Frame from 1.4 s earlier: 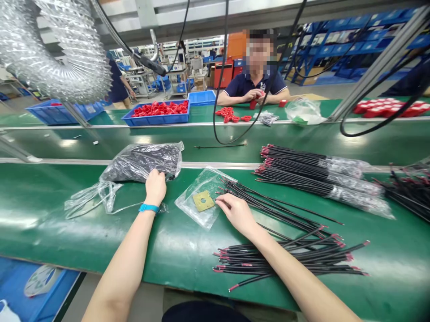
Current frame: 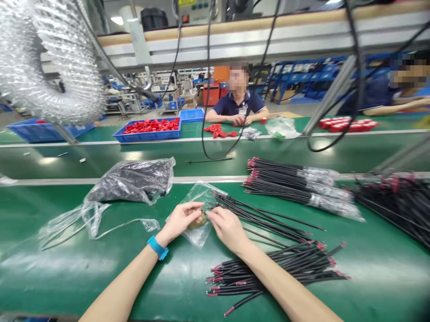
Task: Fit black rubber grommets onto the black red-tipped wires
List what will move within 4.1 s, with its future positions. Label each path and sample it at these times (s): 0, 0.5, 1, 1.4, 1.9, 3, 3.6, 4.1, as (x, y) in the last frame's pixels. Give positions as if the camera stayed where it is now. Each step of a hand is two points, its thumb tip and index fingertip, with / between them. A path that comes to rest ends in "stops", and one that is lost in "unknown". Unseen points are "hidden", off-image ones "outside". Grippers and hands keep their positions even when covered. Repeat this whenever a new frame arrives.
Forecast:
black red-tipped wire: (247, 230) (256, 237) (254, 232) (253, 234) (254, 230) (248, 228) (248, 224) (248, 224)
black rubber grommet: (202, 210) (209, 217) (206, 212) (211, 218) (209, 212) stops
left hand: (203, 212)/(205, 205) (211, 222)/(209, 221) (207, 214)/(206, 213) (213, 223)/(212, 222) (211, 222)/(210, 204) (210, 221)/(211, 212) (210, 220)/(212, 211) (208, 219)/(209, 201)
right hand: (212, 217)/(205, 214) (212, 219)/(210, 226) (214, 216)/(209, 217) (214, 219)/(213, 229) (214, 215)/(211, 217) (215, 218)/(211, 218) (216, 218)/(211, 216) (216, 219)/(211, 214)

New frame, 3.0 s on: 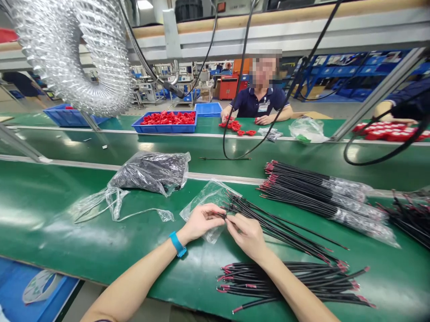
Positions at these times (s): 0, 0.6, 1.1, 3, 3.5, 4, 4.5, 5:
black red-tipped wire: (265, 236) (266, 232) (266, 232) (245, 219) (251, 221) (246, 214) (299, 220) (276, 236)
black rubber grommet: (224, 216) (225, 216) (224, 215) hidden hidden hidden (254, 184) hidden
left hand: (225, 223)/(227, 214) (226, 222)/(227, 213) (224, 221)/(225, 203) (179, 176)/(174, 173) (178, 190)/(178, 187) (179, 192)/(178, 190) (180, 192)/(181, 190) (179, 192)/(181, 183)
right hand: (230, 220)/(226, 220) (231, 221)/(226, 218) (231, 221)/(226, 216) (239, 219)/(228, 215) (232, 219)/(230, 212) (234, 211)/(233, 206) (258, 190)/(256, 187) (242, 224)/(239, 217)

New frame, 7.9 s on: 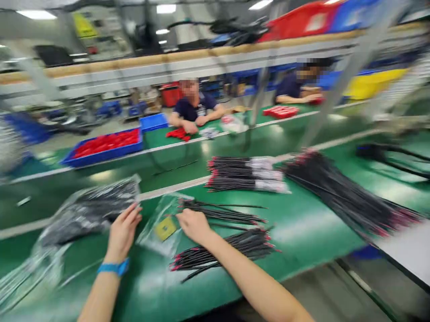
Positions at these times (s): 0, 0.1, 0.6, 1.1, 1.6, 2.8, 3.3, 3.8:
black red-tipped wire: (214, 224) (210, 225) (203, 228) (197, 225) (195, 230) hidden hidden (175, 222)
black rubber grommet: hidden hidden (139, 215) (142, 217) (149, 220) hidden hidden (158, 224)
right hand: (180, 222)/(178, 222) (179, 218)/(175, 218) (173, 223)/(173, 225) (168, 222)/(168, 222) (166, 222)/(164, 222) unknown

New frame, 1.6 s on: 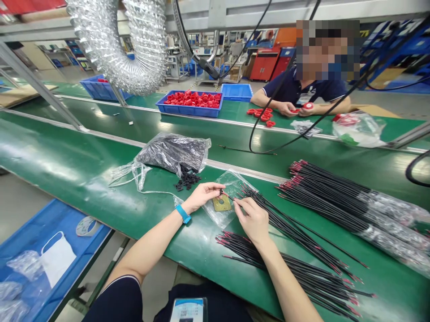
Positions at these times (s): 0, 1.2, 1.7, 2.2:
black red-tipped wire: (271, 233) hidden hidden (250, 211)
black rubber grommet: (222, 191) hidden hidden (228, 200)

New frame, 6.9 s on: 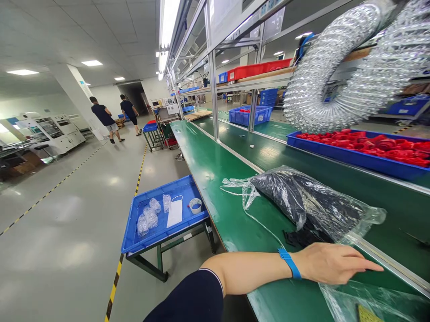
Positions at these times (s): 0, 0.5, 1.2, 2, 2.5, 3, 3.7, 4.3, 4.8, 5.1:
black rubber grommet: hidden hidden (390, 297) outside outside outside outside outside outside outside
left hand: (358, 267)/(378, 267) (364, 267)/(370, 261) (397, 301)/(389, 288) outside outside outside outside outside outside outside

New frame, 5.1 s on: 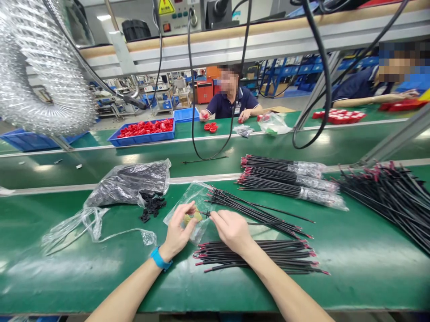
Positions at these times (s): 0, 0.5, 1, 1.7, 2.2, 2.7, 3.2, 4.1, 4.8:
black red-tipped wire: (247, 223) (252, 213) hidden hidden hidden hidden hidden hidden hidden
black rubber grommet: (208, 214) (218, 201) hidden hidden hidden hidden hidden hidden hidden
black rubber grommet: hidden hidden hidden hidden hidden hidden hidden (185, 203) (194, 211)
left hand: (196, 219)/(195, 204) (191, 214)/(195, 207) (198, 220)/(203, 219) (206, 235)/(210, 230) (214, 251)/(212, 247) (196, 222)/(195, 224) (162, 201)/(160, 203) (184, 204)/(186, 200) (193, 212)/(195, 207)
right hand: (215, 219)/(212, 216) (225, 203)/(221, 198) (226, 204)/(222, 199) (226, 205)/(224, 199) (212, 233)/(214, 239) (217, 236)/(218, 242) (209, 226)/(211, 230) (206, 214)/(201, 212) (206, 218)/(199, 216)

